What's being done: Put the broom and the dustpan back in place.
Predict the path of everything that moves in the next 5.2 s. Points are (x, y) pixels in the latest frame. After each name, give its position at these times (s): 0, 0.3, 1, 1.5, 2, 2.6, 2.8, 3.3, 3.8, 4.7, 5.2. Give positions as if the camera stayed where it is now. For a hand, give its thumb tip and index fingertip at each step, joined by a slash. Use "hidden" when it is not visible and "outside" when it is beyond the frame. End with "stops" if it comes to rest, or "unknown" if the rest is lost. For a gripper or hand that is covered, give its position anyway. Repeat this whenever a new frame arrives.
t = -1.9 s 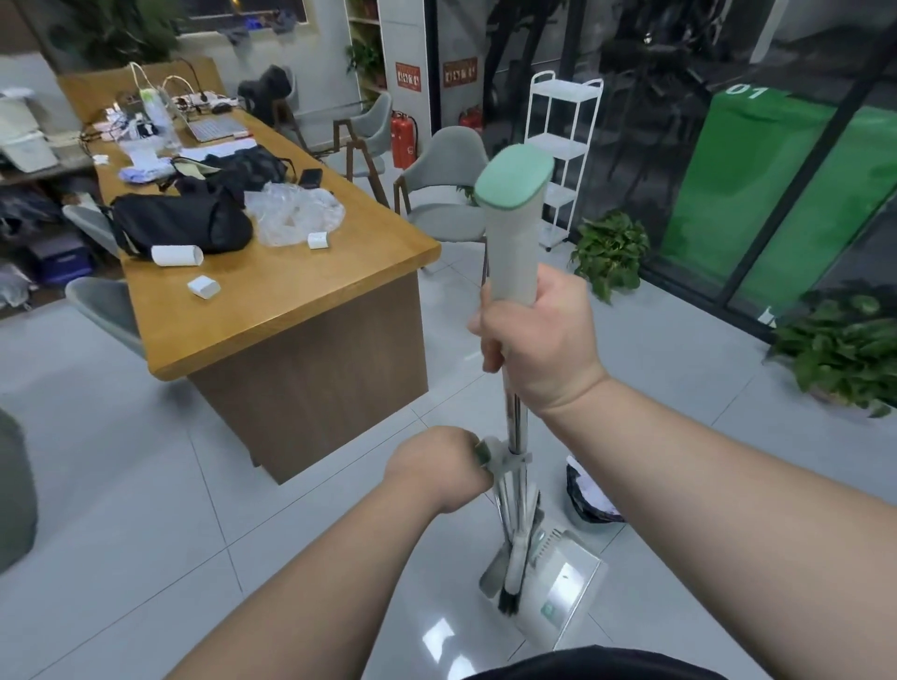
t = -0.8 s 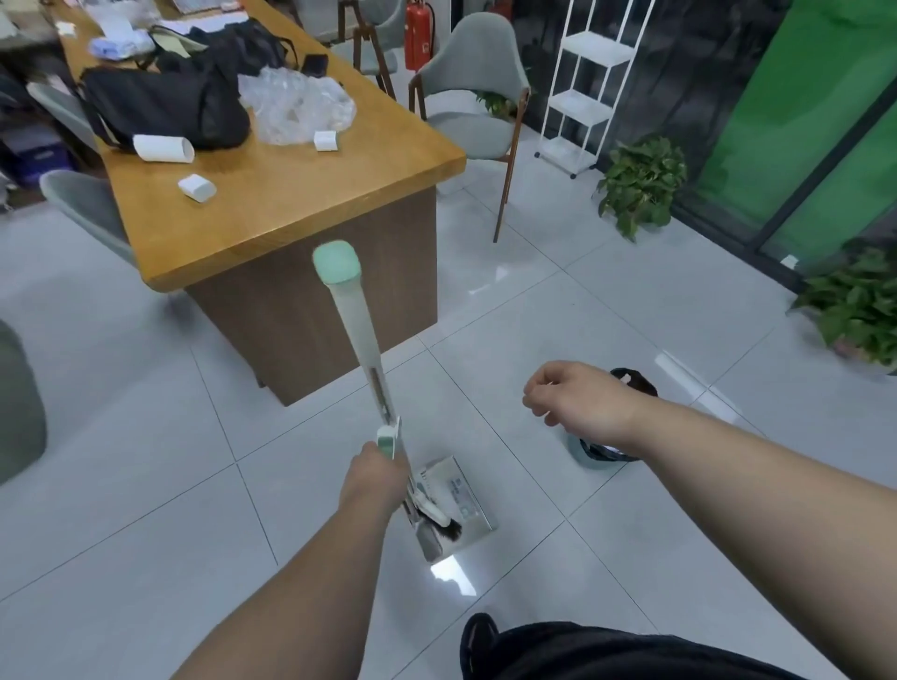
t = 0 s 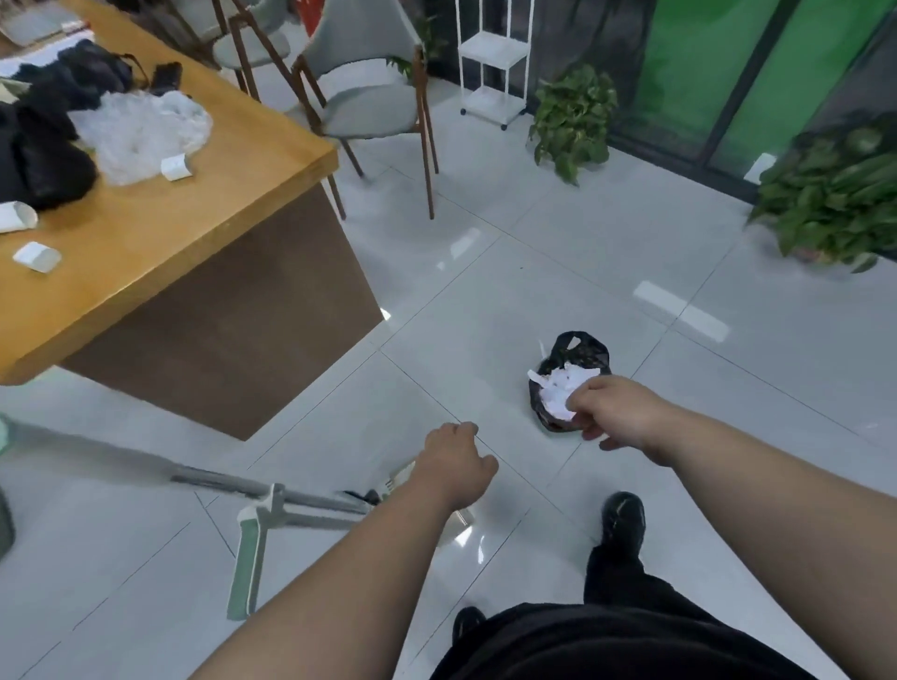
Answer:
broom with mint-green tipped handle: (210, 480) (210, 480) (210, 480) (210, 480) (227, 481) (240, 469) (253, 427) (392, 236) (527, 230) (548, 218) (519, 282)
long-handled dustpan: (451, 516) (451, 516) (451, 516) (451, 516) (419, 508) (404, 522) (401, 513) (406, 475) (444, 405) (481, 361) (452, 373)
left hand: (488, 453)/(469, 423) (560, 410)/(538, 400) (547, 396)/(535, 398) (484, 363)/(470, 365) (289, 514)/(304, 519) (262, 556)/(259, 557) (270, 513)/(272, 523) (307, 426)/(304, 440) (386, 321)/(386, 339) (422, 268)/(421, 274) (384, 283)/(390, 284)
right hand: (573, 409)/(574, 416) (656, 369)/(655, 375) (628, 370)/(630, 381) (562, 306)/(562, 311) (323, 364)/(328, 372) (108, 488)/(151, 469) (152, 418)/(172, 417) (372, 181)/(370, 180) (536, 203)/(529, 200) (563, 206)/(558, 202) (530, 277)/(520, 265)

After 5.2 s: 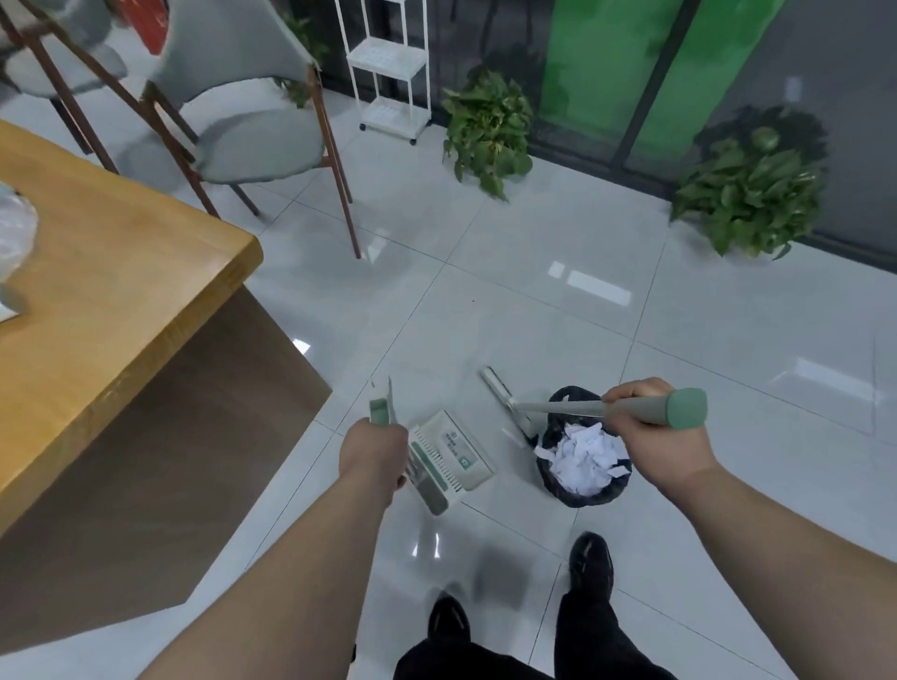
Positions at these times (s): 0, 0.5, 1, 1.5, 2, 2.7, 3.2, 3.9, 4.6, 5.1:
broom with mint-green tipped handle: (582, 409) (591, 431) (642, 489) outside outside outside outside hidden hidden hidden
long-handled dustpan: (446, 460) (438, 484) (436, 511) (553, 636) outside outside outside outside outside outside
left hand: (391, 435)/(397, 434) (383, 451)/(390, 447) (334, 491)/(337, 485) (392, 671)/(384, 672) outside outside outside outside unknown
right hand: (611, 415)/(600, 406) (623, 422)/(627, 417) (686, 470)/(678, 458) outside outside outside outside unknown

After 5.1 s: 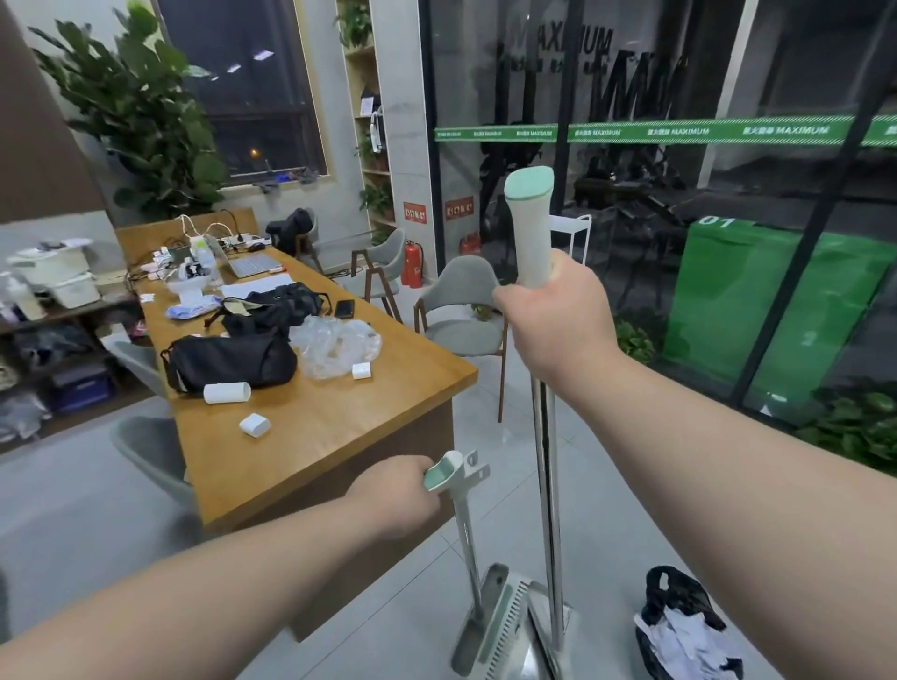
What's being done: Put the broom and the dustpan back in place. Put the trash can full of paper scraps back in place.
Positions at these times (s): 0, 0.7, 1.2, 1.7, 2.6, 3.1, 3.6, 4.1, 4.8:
broom with mint-green tipped handle: (544, 421) (556, 453) (613, 421) (589, 476) (538, 451) (478, 497) (470, 523) (479, 515) (463, 524)
long-handled dustpan: (507, 628) (535, 624) (548, 652) (552, 656) (538, 672) (496, 653) (501, 629) (529, 637) outside
left hand: (428, 494)/(431, 497) (476, 499)/(472, 500) (474, 488)/(476, 492) (482, 504)/(484, 504) (478, 535)/(479, 537) (463, 570)/(462, 581) (466, 577)/(463, 584) (516, 597)/(490, 576) (752, 570)/(710, 529)
right hand: (505, 284)/(526, 285) (496, 320)/(517, 326) (573, 287)/(589, 290) (535, 359)/(563, 365) (513, 365)/(527, 370) (538, 455)/(547, 445) (596, 530)/(595, 529) (665, 567)/(674, 580) (867, 643)/(860, 643)

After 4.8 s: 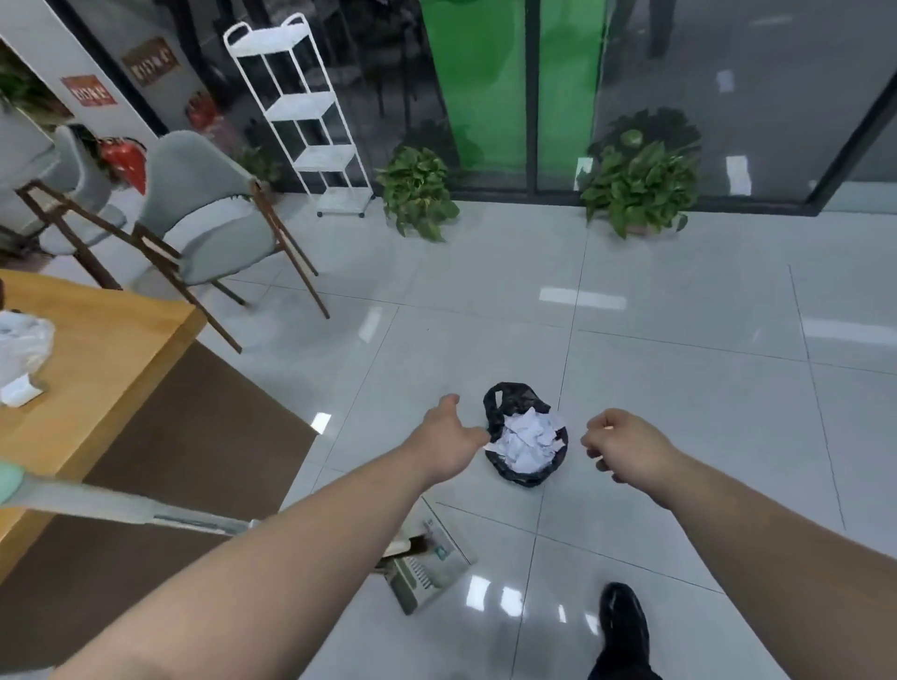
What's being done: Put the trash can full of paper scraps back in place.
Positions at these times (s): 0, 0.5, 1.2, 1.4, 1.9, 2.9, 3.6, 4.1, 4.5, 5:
black-bagged trash can full of paper scraps: (526, 437) (526, 437) (526, 437) (526, 437) (527, 436) (566, 222) (509, 85) (538, 55) (554, 58) (553, 117)
left hand: (485, 428)/(453, 394) (493, 401)/(453, 375) (493, 451)/(467, 429) (497, 456)/(471, 440) (504, 460)/(497, 457) (527, 241)/(515, 231) (465, 88)/(464, 79) (503, 58)/(499, 56) (528, 63)/(522, 65) (529, 123)/(523, 123)
right hand: (590, 442)/(587, 441) (600, 394)/(609, 374) (564, 448)/(577, 436) (555, 453)/(566, 451) (552, 446)/(555, 449) (647, 216)/(639, 214) (564, 61)/(559, 58) (579, 43)/(579, 36) (590, 42)/(587, 41) (582, 109)/(581, 109)

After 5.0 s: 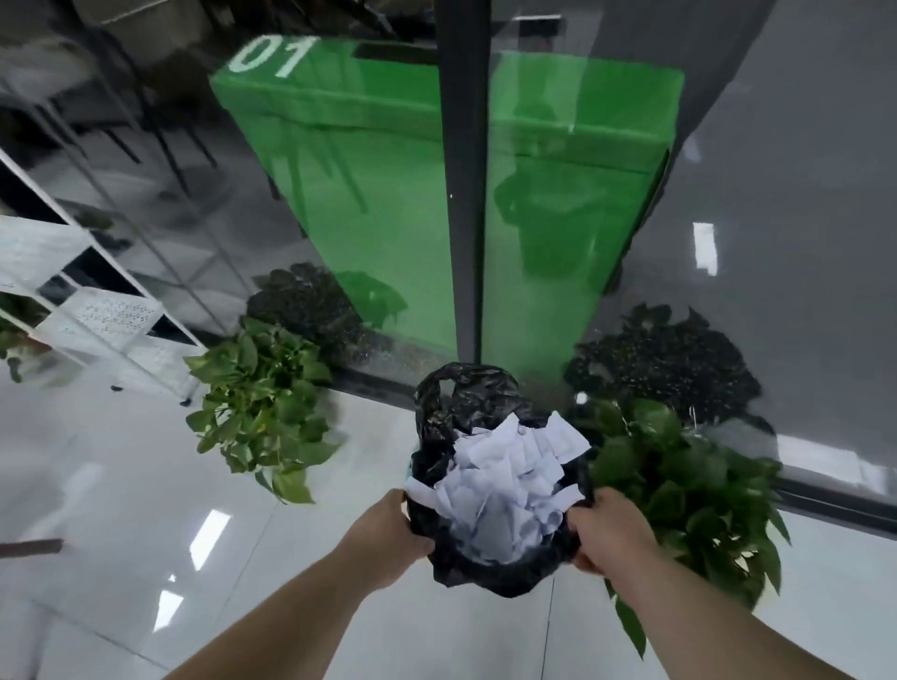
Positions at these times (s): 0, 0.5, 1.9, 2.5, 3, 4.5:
black-bagged trash can full of paper scraps: (499, 484) (502, 470) (517, 468) stops
left hand: (426, 543)/(416, 507) (452, 498)/(444, 479) (427, 487)/(407, 463) unknown
right hand: (576, 522)/(571, 510) (550, 499)/(548, 493) (539, 498)/(539, 500) unknown

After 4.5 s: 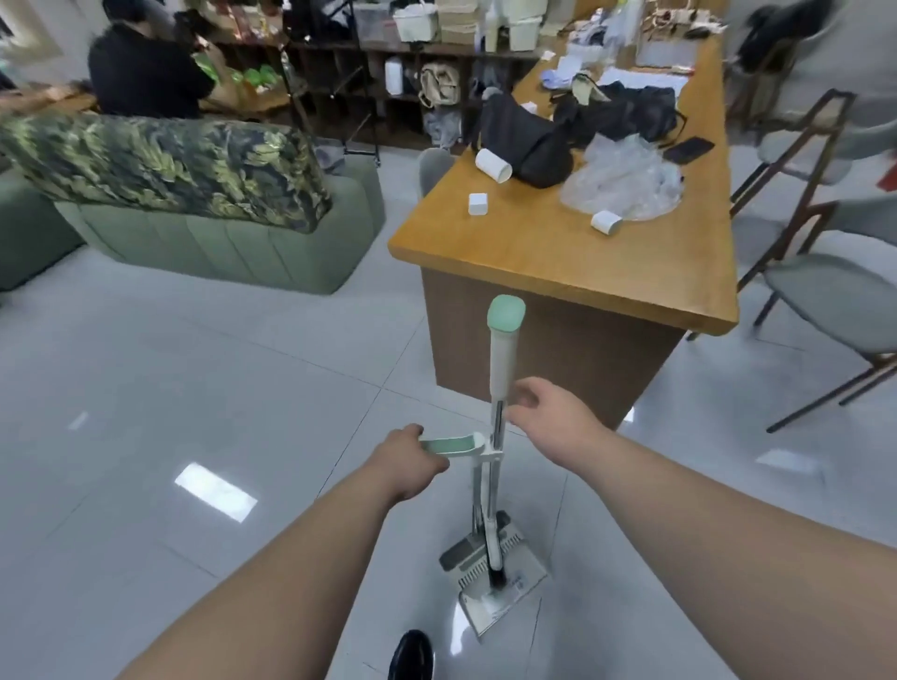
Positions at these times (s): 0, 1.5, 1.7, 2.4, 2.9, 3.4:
broom with mint-green tipped handle: (498, 428) outside outside hidden outside outside
long-handled dustpan: (493, 575) outside outside outside outside outside
left hand: (444, 457)/(419, 424) outside outside outside outside outside
right hand: (505, 406)/(511, 383) outside outside unknown

